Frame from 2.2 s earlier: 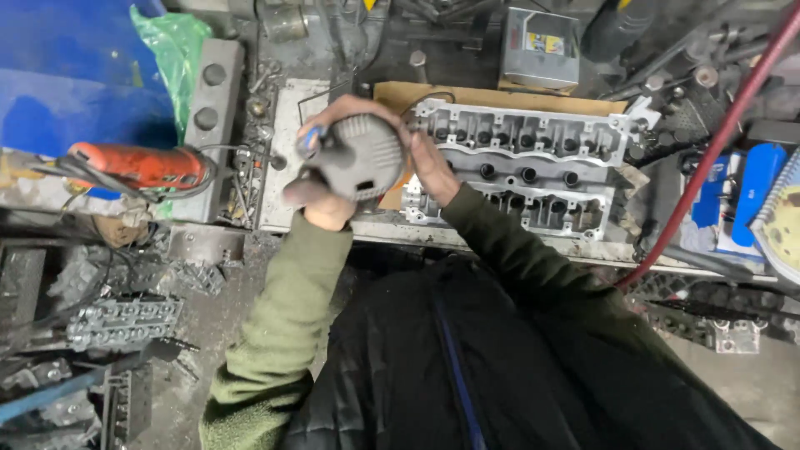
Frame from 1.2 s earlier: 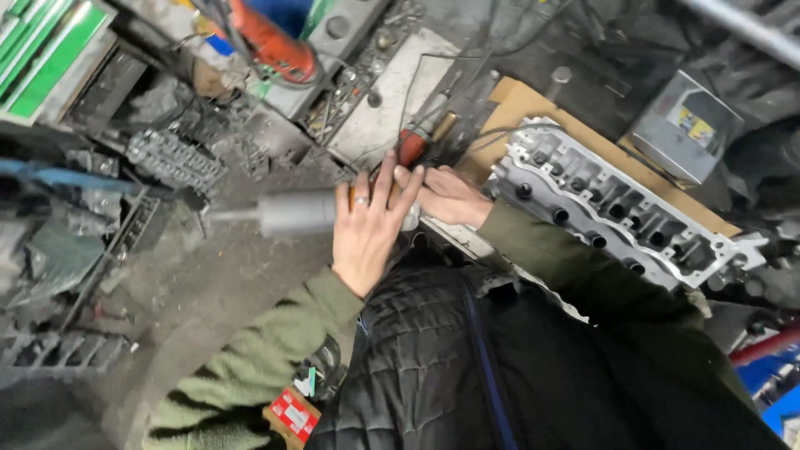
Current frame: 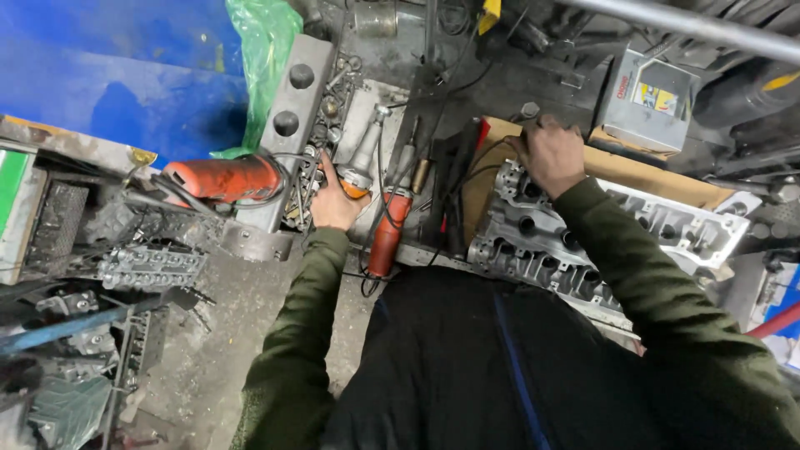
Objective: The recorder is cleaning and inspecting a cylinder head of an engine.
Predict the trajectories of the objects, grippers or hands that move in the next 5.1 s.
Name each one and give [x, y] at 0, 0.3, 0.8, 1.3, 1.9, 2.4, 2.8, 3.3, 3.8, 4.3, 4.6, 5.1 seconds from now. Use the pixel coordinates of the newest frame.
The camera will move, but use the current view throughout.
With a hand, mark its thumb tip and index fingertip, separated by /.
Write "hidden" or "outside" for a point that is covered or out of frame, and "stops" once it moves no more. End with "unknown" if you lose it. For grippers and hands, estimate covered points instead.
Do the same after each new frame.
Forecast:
orange and grey die grinder: [355, 185] [357, 183] [357, 188] [351, 210] stops
black power cord with plug: [498, 145] [499, 139] [512, 131] [524, 131] [495, 165] [468, 140] [479, 164] [322, 359] [387, 338] [387, 338] [387, 338] hidden
left hand: [367, 197]/[315, 150] [370, 197]/[321, 153] [370, 200]/[323, 160] [459, 208]/[433, 188] [459, 200]/[459, 196] [438, 141]/[429, 147] [297, 253]/[291, 245] [370, 439]/[362, 432] [465, 369]/[453, 348] [565, 345]/[557, 306] [549, 307]/[538, 264] [514, 286]/[515, 248]
right hand: [509, 143]/[530, 135] [511, 140]/[525, 125] [517, 60]/[530, 51] [511, 25]/[514, 9] [493, 65]/[504, 62] unknown

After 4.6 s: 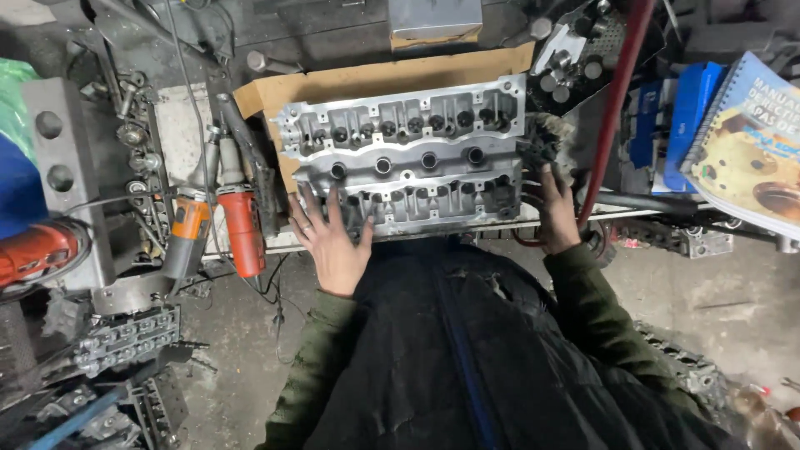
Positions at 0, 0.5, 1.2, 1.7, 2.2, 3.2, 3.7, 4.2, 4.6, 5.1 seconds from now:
spiral-bound manual: [752, 148] [752, 148] [752, 148] [752, 148] [753, 166] [671, 211] [634, 194] [620, 210] [581, 187] [511, 168]
wooden drawer: hidden hidden hidden hidden hidden hidden [459, 124] [442, 126] [517, 188] [517, 188]
left hand: [371, 221]/[333, 186] [326, 218]/[305, 183] [376, 232]/[353, 202] [655, 310]/[651, 246] [725, 166]/[699, 141] [525, 152]/[520, 126] [538, 125]/[534, 95] [516, 132]/[504, 117] [533, 168]/[528, 172] [479, 189]/[471, 192]
right hand: [550, 166]/[535, 161] [549, 184]/[529, 172] [530, 207]/[541, 192] [704, 297]/[730, 283] [767, 267]/[754, 261] [696, 220]/[706, 214] [647, 211]/[649, 211] [636, 232]/[636, 233] [587, 221]/[588, 216] [529, 161]/[529, 153]

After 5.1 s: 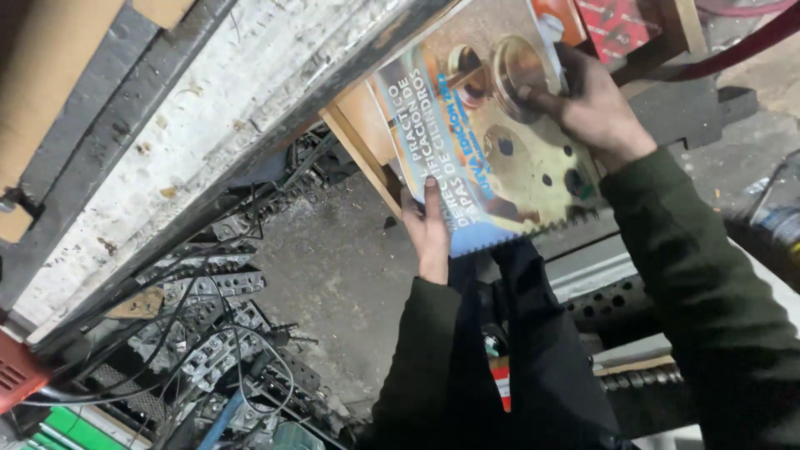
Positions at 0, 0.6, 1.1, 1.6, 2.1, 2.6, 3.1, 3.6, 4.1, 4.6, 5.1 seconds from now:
aluminium cylinder head: outside outside outside outside outside outside outside outside [182, 418] [188, 411] outside
spiral-bound manual: [488, 131] [457, 176] [446, 160] [446, 160] hidden hidden hidden hidden hidden hidden hidden
wooden drawer: [550, 81] [550, 81] [550, 81] [495, 152] hidden hidden hidden hidden hidden hidden hidden
dirty grey rag: [478, 435] [478, 435] [478, 435] [478, 435] [478, 435] [478, 435] [478, 435] [478, 435] [516, 259] outside [277, 432]
left hand: [436, 196]/[431, 189] [424, 221]/[421, 210] [414, 249]/[413, 237] [426, 250]/[426, 225] [422, 296]/[433, 280] outside outside outside outside outside outside
right hand: [528, 103]/[531, 64] [541, 135]/[556, 108] [482, 174]/[473, 150] [559, 217]/[553, 200] [543, 264]/[531, 247] [565, 391]/[560, 366] outside outside [458, 338]/[492, 303] outside unknown

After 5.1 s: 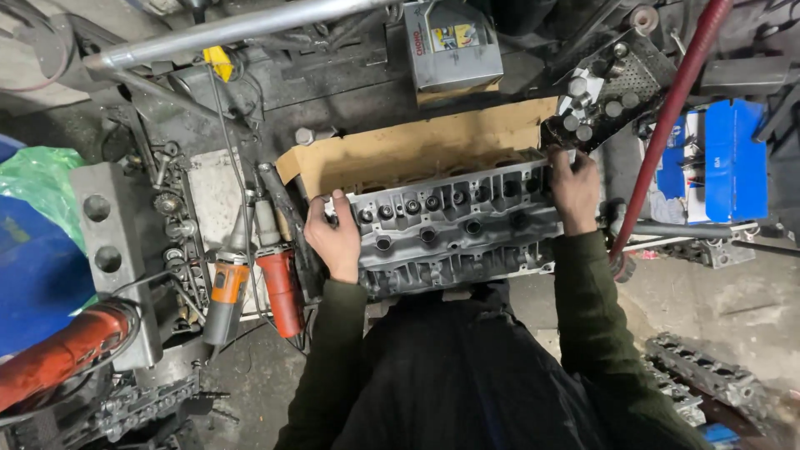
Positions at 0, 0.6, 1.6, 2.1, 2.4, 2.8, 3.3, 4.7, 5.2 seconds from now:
aluminium cylinder head: [450, 230] [451, 229] [460, 217] [464, 225] [453, 226] stops
dirty grey rag: [565, 169] [559, 169] [586, 229] [645, 319] [649, 274] [649, 251] [673, 248] [688, 239] [679, 200]
left hand: [337, 189]/[333, 198] [340, 190]/[335, 196] [436, 175]/[405, 158] [562, 159]/[528, 144] [632, 216]/[608, 171] [617, 223]/[584, 240] [665, 270]/[635, 258] [665, 266]/[629, 249] [656, 231]/[641, 213]
right hand: [556, 148]/[555, 154] [551, 153]/[554, 153] [606, 223]/[592, 217] [689, 306]/[664, 296] [676, 267]/[656, 258] [677, 272]/[672, 231] [731, 219]/[706, 201] [697, 113]/[695, 86] [626, 18]/outside

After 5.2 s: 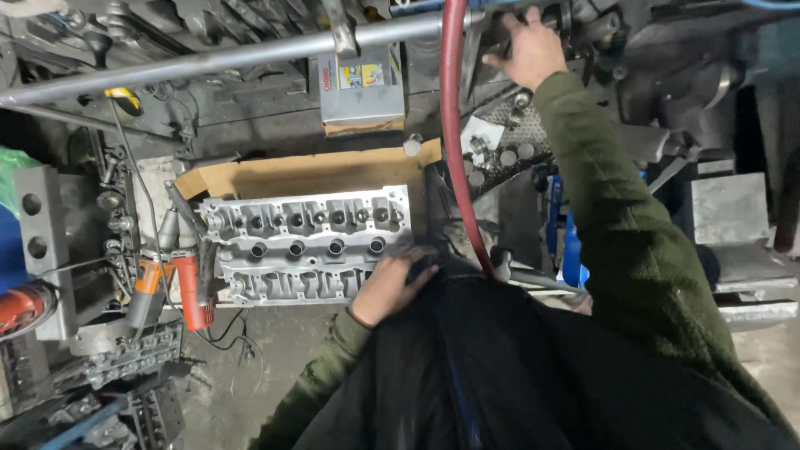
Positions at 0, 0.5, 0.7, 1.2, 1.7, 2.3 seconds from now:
dirty grey rag: [460, 246] [488, 162] stops
translucent plastic cup: [500, 44] [526, 83] [547, 132] [520, 212] [491, 173] [479, 182]
crumpled white paper packet: [481, 136] [481, 136] [481, 136] [509, 134] [522, 114] [522, 114]
bunch of valve springs: hidden hidden [546, 139] [518, 217] [489, 178] [486, 200]
left hand: [434, 272]/[432, 252] [481, 171]/[474, 152] [486, 156]/[475, 143] [481, 163]/[488, 152] [503, 212]/[485, 174] [459, 172]/[459, 171]
right hand: [487, 55]/[507, 23] [535, 93]/[554, 86] [559, 178]/[570, 167] [532, 253]/[534, 240] [500, 181]/[501, 163] [476, 152]/[479, 145]

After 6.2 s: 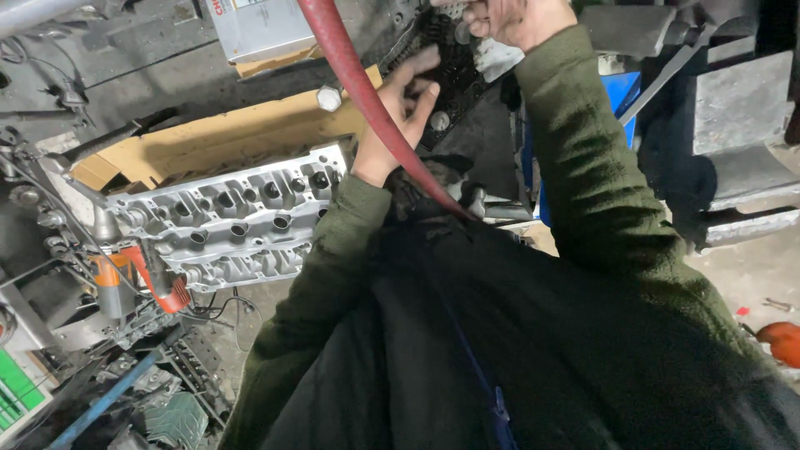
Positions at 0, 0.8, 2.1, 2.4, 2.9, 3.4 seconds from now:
dirty grey rag: [425, 188] [461, 258] [424, 300] [467, 280] [478, 262] [477, 246]
left hand: [440, 95]/[437, 60] [442, 264]/[435, 240] [399, 313]/[401, 292] [434, 301]/[443, 287] [487, 299]/[470, 276] [428, 289]/[438, 271]

